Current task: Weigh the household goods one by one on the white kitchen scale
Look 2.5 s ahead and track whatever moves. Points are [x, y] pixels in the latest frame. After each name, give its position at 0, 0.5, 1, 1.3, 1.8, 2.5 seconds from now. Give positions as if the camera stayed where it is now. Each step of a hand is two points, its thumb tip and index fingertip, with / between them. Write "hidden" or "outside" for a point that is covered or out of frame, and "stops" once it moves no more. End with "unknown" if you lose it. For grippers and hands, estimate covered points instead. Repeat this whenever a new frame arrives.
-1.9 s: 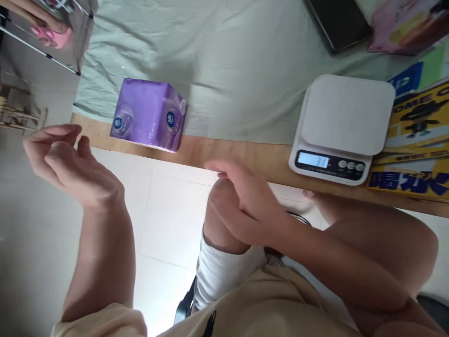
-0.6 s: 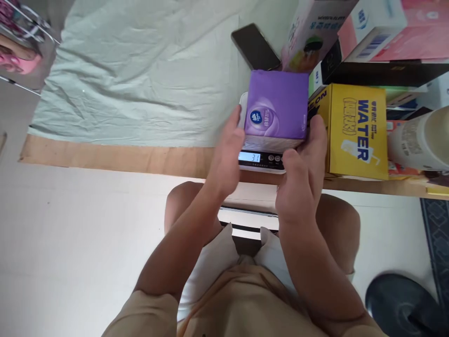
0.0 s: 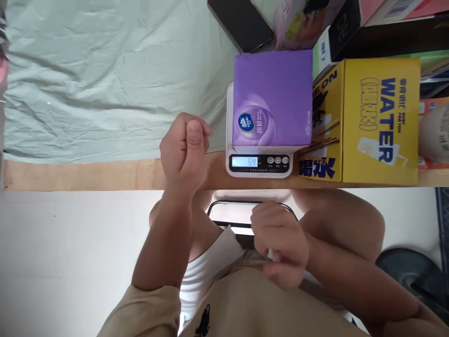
purple tissue pack: [273, 99] [273, 99] [273, 99] [273, 99] [273, 99] [238, 99]
left hand: [194, 125]/[213, 144] [206, 130]/[211, 161] [213, 127]/[217, 160] [202, 109]/[220, 120] [219, 128]/[233, 92] [175, 117]/[216, 91]
right hand: [260, 269]/[266, 250] [268, 199]/[260, 196] [271, 197]/[264, 228] [256, 195]/[245, 199] unknown

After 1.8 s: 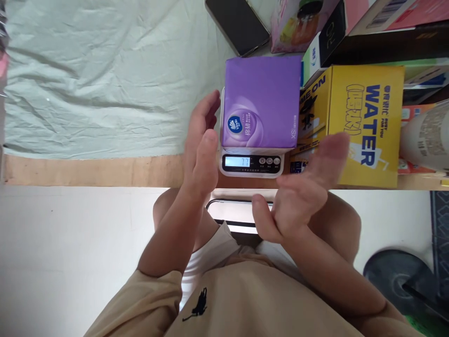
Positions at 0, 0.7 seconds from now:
purple tissue pack: [261, 102] [227, 103]
left hand: [206, 131]/[222, 97] [161, 122]/[204, 97]

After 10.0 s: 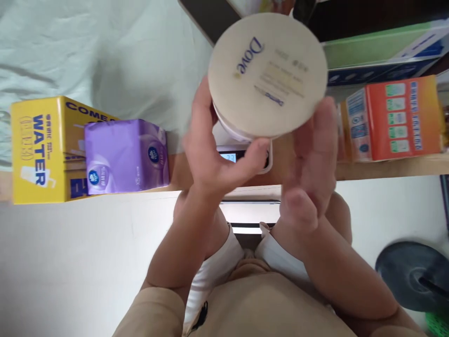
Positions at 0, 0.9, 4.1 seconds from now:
cream Dove jar: [267, 80] [220, 87] [163, 156]
left hand: [272, 148]/[244, 90] [183, 122]/[178, 94] [213, 252]/[211, 244]

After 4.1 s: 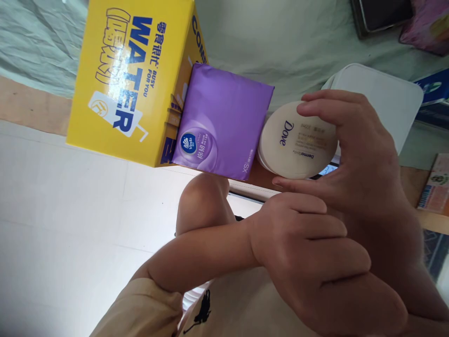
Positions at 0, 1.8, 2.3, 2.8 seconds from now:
cream Dove jar: [297, 141] [291, 130] stops
orange soap pack: [436, 183] [442, 161] [423, 160] [407, 93]
left hand: [388, 286]/[324, 259] outside outside unknown

